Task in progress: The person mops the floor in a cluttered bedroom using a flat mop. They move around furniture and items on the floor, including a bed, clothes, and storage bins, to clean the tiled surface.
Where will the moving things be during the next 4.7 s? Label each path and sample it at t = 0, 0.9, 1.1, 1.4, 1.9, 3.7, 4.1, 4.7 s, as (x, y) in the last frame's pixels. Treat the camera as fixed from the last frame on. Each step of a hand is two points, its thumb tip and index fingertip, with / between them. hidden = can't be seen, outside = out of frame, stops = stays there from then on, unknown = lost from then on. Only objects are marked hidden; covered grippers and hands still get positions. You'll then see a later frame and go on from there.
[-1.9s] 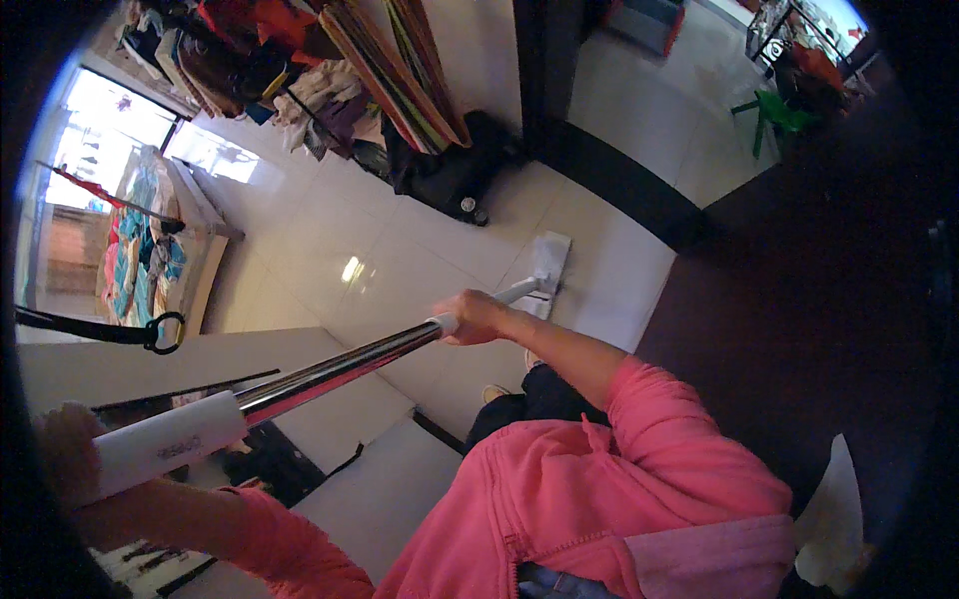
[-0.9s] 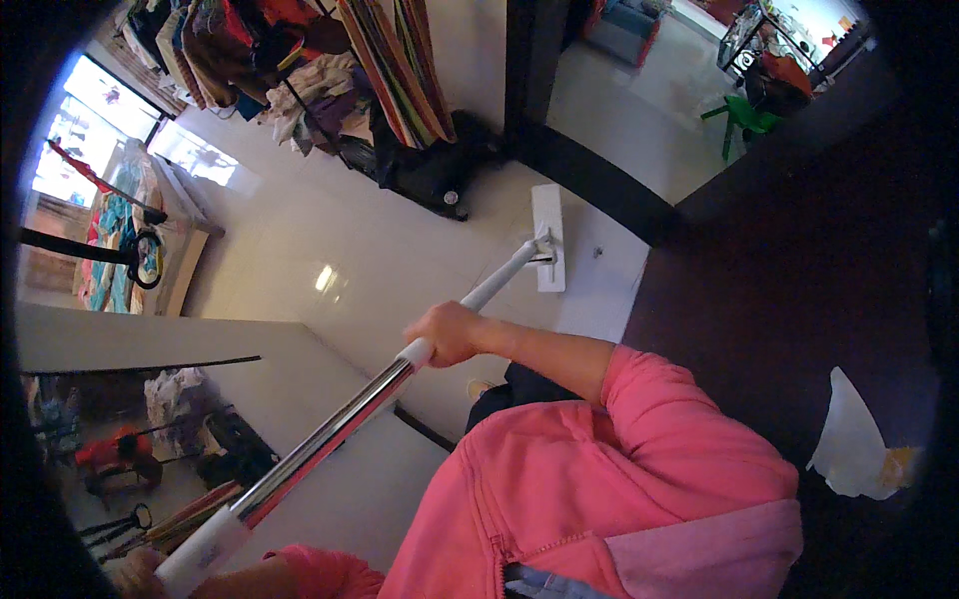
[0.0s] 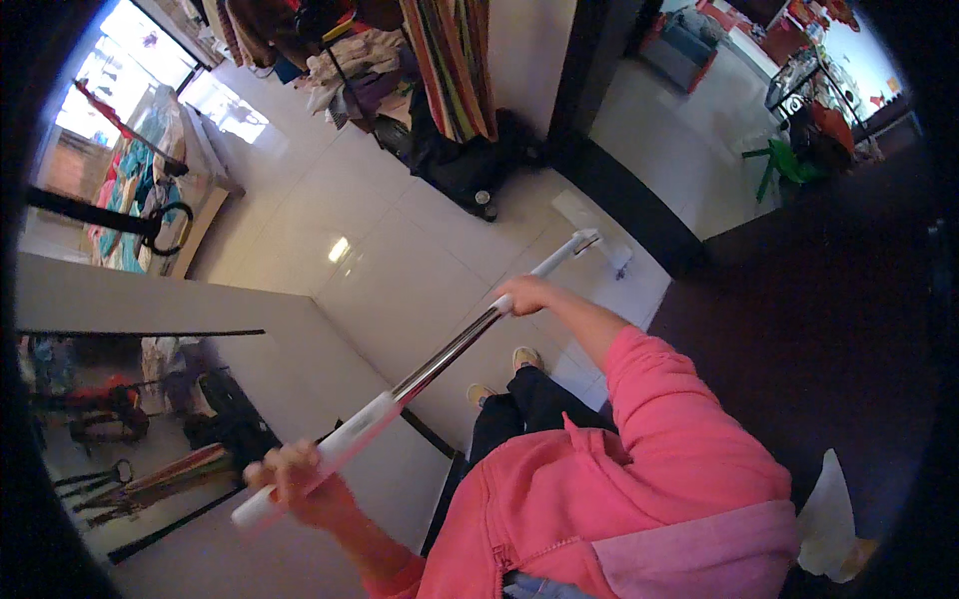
white flat mop with metal pole: (487, 317) (415, 393) (372, 439) (304, 415) (295, 366) (352, 536) (422, 547) (400, 478)
left hand: (279, 484)/(268, 484) outside unknown
right hand: (511, 316)/(502, 307) (442, 369)/(437, 359) (408, 410)/(402, 400) (334, 386)/(329, 378) (307, 336)/(304, 333) (361, 526)/(359, 521) (429, 502)/(425, 497) (391, 421)/(392, 415)

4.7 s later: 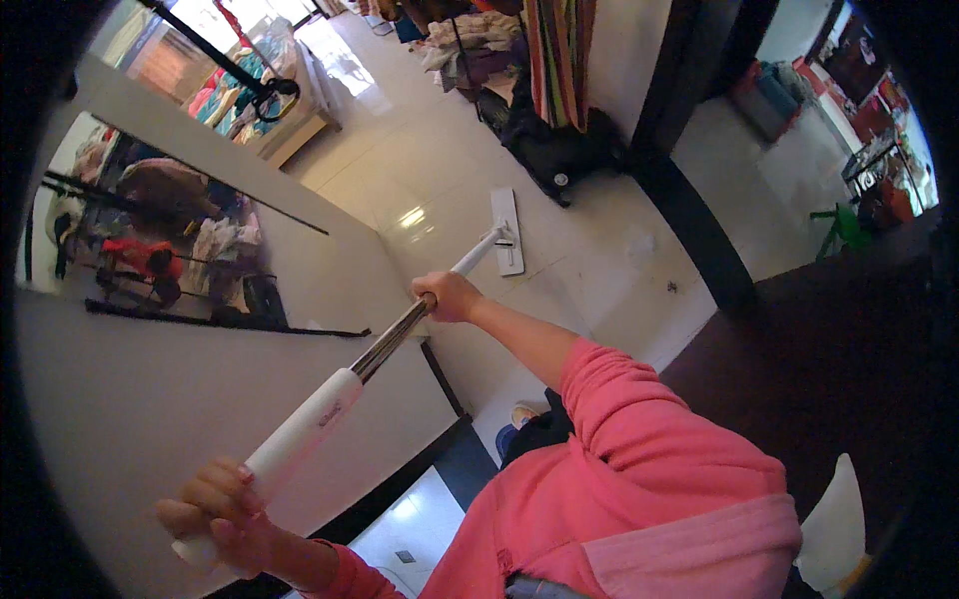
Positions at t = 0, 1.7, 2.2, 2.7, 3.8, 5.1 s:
white flat mop with metal pole: (415, 313) (506, 431) (400, 501) (459, 481) (410, 448) (470, 408)
left hand: (220, 554)/(189, 528) outside/(244, 586) unknown
right hand: (421, 309)/(424, 301) (520, 417)/(518, 409) (410, 492)/(408, 487) (459, 467)/(458, 456) (411, 420)/(411, 413) (470, 406)/(469, 397)

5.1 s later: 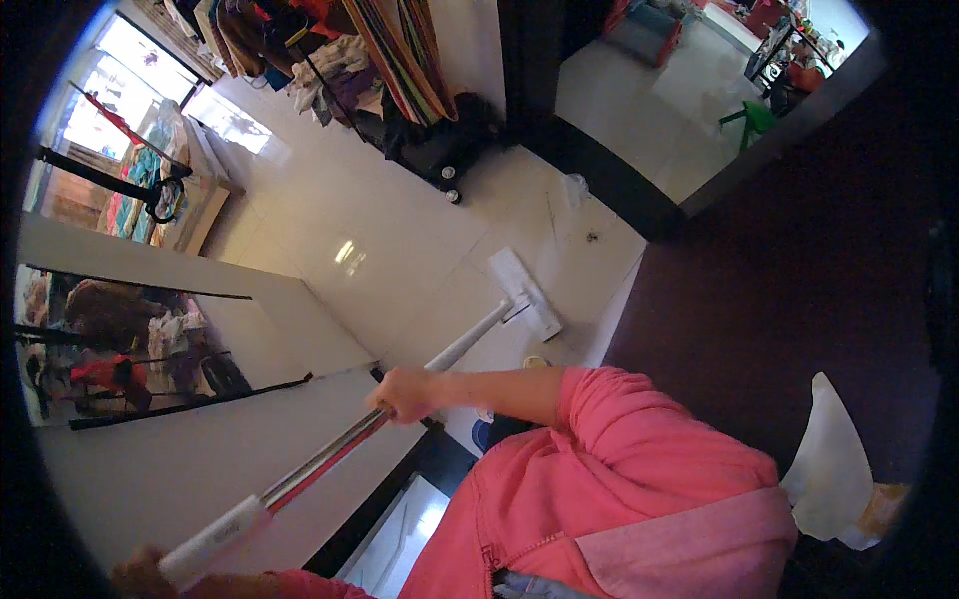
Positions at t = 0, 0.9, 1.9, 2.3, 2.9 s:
white flat mop with metal pole: (370, 422) (463, 331) (484, 247) (441, 373) (542, 248)
clear plastic scrap: (574, 189) (568, 149) hidden hidden hidden
small dark clump of debris: (592, 237) (629, 192) hidden hidden hidden
left hand: (127, 547)/(128, 547) (255, 505)/(242, 505) (329, 407)/(313, 408) (170, 522)/(159, 521) (414, 356)/(399, 368)
right hand: (390, 419)/(386, 411) (488, 318)/(485, 312) (504, 248)/(500, 240) (464, 364)/(458, 358) (559, 242)/(554, 240)

